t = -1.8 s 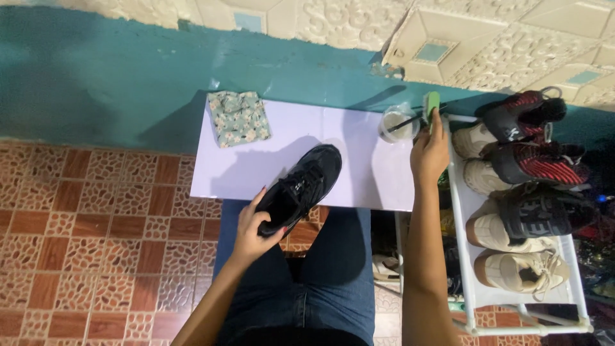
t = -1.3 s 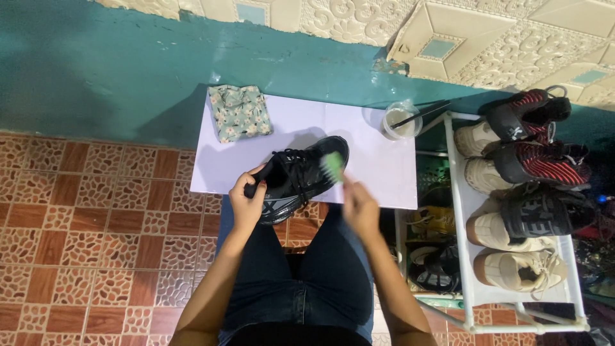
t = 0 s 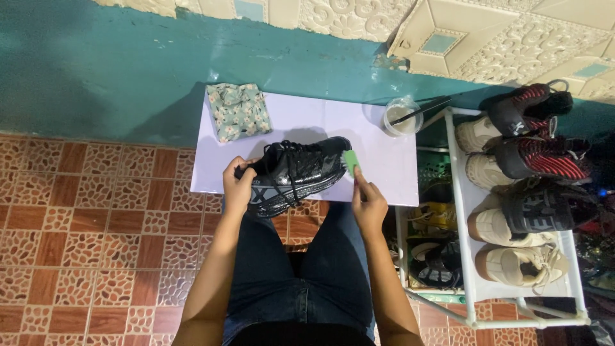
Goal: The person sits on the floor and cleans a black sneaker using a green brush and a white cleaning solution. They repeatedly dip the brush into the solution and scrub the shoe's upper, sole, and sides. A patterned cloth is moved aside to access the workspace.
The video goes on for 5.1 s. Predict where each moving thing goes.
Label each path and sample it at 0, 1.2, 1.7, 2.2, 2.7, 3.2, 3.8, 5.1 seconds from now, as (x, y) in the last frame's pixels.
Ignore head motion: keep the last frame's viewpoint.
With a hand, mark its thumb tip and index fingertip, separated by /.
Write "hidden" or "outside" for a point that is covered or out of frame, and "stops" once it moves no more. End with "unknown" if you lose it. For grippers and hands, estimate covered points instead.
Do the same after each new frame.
green scrub brush: (352, 164) (334, 162) (328, 170) (297, 184) (278, 192) (281, 186) (288, 177) (319, 175)
right hand: (357, 185)/(353, 173) (343, 183)/(336, 169) (333, 194)/(329, 190) (306, 209)/(302, 209) (296, 211)/(285, 201) (297, 209)/(288, 198) (303, 200)/(293, 187) (332, 199)/(322, 183)

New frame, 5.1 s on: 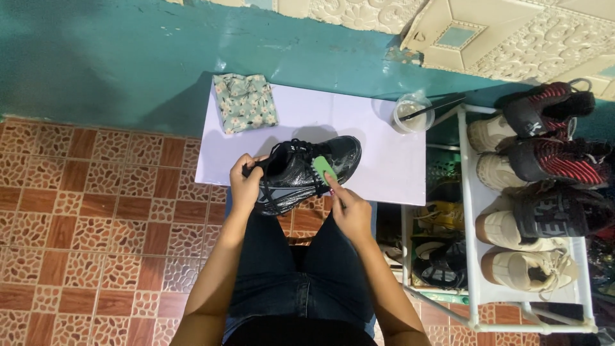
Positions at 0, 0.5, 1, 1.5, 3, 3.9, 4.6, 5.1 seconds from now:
black sneaker with grey lettering: (304, 173) (309, 179) (314, 181) (318, 176) (323, 167) (324, 166) (324, 173) (324, 171)
green scrub brush: (324, 171) (346, 177) (351, 182) (354, 163) (388, 141) (416, 116) (414, 115) (439, 106)
left hand: (264, 170)/(255, 173) (267, 181)/(258, 183) (272, 192)/(263, 200) (282, 192)/(271, 201) (299, 207)/(287, 202) (309, 205)/(293, 198) (238, 157)/(227, 148) (308, 192)/(290, 201)
right hand: (336, 196)/(327, 179) (351, 203)/(347, 184) (357, 203)/(352, 188) (362, 184)/(358, 166) (395, 150)/(392, 151) (417, 134)/(416, 120) (421, 124)/(418, 117) (441, 123)/(444, 116)

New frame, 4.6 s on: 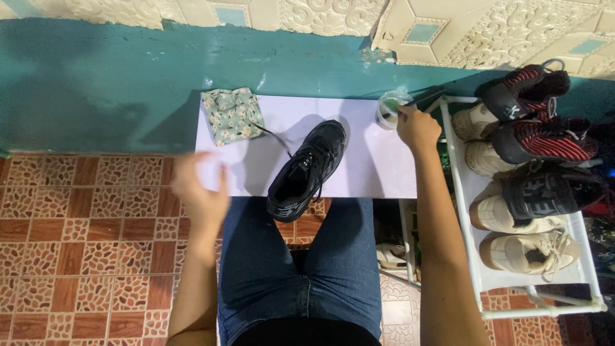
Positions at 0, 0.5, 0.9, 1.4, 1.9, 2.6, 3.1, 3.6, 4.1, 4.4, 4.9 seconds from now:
black sneaker with grey lettering: (307, 170) (310, 169) (308, 178) (307, 187) (307, 189) (314, 194) (314, 198) (311, 196) (312, 195) (306, 197) (305, 195)
green scrub brush: (395, 109) (416, 97) (424, 95) (348, 151) (314, 197) (318, 195) (307, 211) (306, 226) (302, 223) (329, 192) (327, 193)
left hand: (223, 163)/(211, 155) (297, 192)/(281, 202) (280, 162)/(275, 182) (273, 156)/(280, 181) (273, 157)/(293, 178) (280, 162)/(311, 185) (289, 169)/(316, 195) (288, 172)/(288, 198) (281, 173)/(277, 200) (279, 175)/(274, 201) (270, 174)/(270, 197)
right hand: (403, 116)/(399, 110) (420, 113)/(423, 106) (429, 113)/(429, 113) (368, 168)/(360, 155) (332, 215)/(322, 208) (334, 212)/(322, 202) (327, 226)/(313, 216) (322, 238)/(317, 236) (320, 239)/(310, 229) (338, 211)/(339, 207) (339, 213)/(337, 208)

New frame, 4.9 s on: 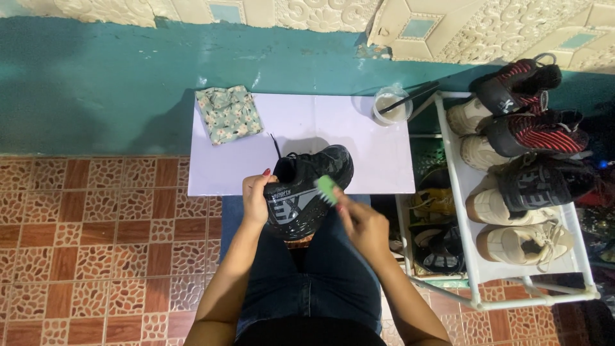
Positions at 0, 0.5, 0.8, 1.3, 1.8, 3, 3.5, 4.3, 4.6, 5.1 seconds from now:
black sneaker with grey lettering: (306, 191) (304, 190) (302, 190) (304, 191) (304, 191) (303, 193) (286, 171) (303, 156) (291, 150) (300, 157)
green scrub brush: (328, 189) (323, 192) (344, 176) (352, 169) (346, 167) (324, 165) (390, 105) (402, 94) (402, 101) (336, 188)
left hand: (270, 171)/(270, 195) (268, 170)/(272, 190) (266, 171)/(271, 190) (270, 172)/(274, 192) (268, 171)/(270, 191) (269, 173)/(269, 195) (234, 165)/(247, 170) (279, 169)/(288, 160) (255, 167)/(279, 153) (261, 174)/(293, 160)
right hand: (340, 208)/(337, 203) (332, 209)/(331, 210) (354, 193)/(352, 182) (359, 186)/(358, 172) (356, 184)/(353, 171) (333, 178)/(335, 178) (395, 117)/(393, 108) (408, 112)/(407, 96) (408, 121)/(408, 106) (343, 202)/(338, 201)

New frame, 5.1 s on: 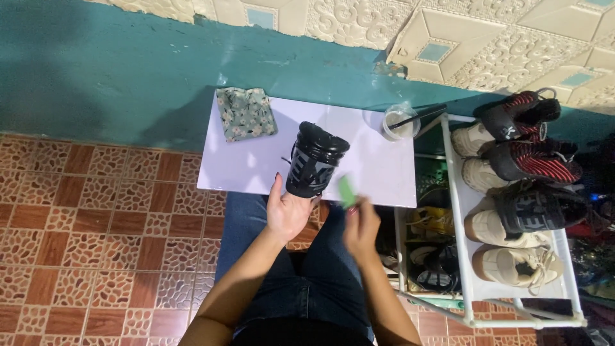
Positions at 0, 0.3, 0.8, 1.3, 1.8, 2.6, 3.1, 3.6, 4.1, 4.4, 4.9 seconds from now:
black sneaker with grey lettering: (315, 160) (316, 162) (318, 173) (325, 175) (328, 179) (326, 180) (339, 179) (344, 178) (348, 180) (351, 180) (351, 183)
green scrub brush: (347, 193) (337, 199) (331, 212) (334, 209) (358, 198) (364, 197) (348, 210) (340, 225) (352, 214) (339, 224) (367, 200)
left hand: (276, 172)/(309, 162) (279, 180)/(314, 164) (289, 208)/(319, 185) (299, 215)/(324, 193) (306, 218)/(328, 193) (316, 218)/(326, 191) (316, 214)/(332, 198) (323, 221)/(342, 210) (317, 225)/(347, 209) (321, 226)/(355, 223) (323, 225)/(354, 205)
right hand: (353, 207)/(348, 206) (342, 212)/(343, 217) (332, 221)/(337, 226) (334, 224)/(349, 226) (355, 213)/(373, 215) (357, 212)/(374, 200) (360, 231)/(359, 214) (348, 242)/(353, 223) (362, 234)/(366, 218) (350, 243)/(353, 222) (370, 227)/(369, 209)

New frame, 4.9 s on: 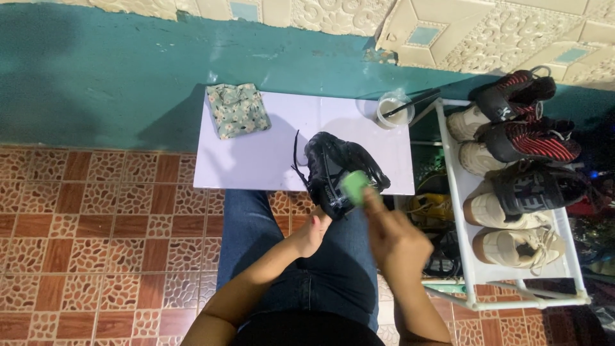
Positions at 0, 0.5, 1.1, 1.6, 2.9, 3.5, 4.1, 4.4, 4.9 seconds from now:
black sneaker with grey lettering: (343, 173) (340, 171) (339, 170) (337, 166) (294, 148) (286, 170) (281, 178) stops
green scrub brush: (357, 188) (354, 189) (322, 208) (325, 207) (339, 185) (323, 195) (303, 215) (323, 188) (320, 198)
left hand: (316, 216)/(348, 195) (312, 207)/(341, 190) (306, 210)/(332, 196) (303, 209)/(331, 195) (248, 180)/(283, 152) (295, 209)/(295, 183) (304, 226)/(307, 198) (297, 224)/(303, 195) (303, 228)/(306, 196)
right hand: (363, 215)/(360, 197) (364, 212)/(357, 195) (334, 226)/(325, 214) (339, 225)/(328, 211) (344, 202)/(346, 179) (340, 198)/(334, 211) (328, 198)/(332, 221) (340, 184)/(339, 208) (337, 190)/(338, 215)

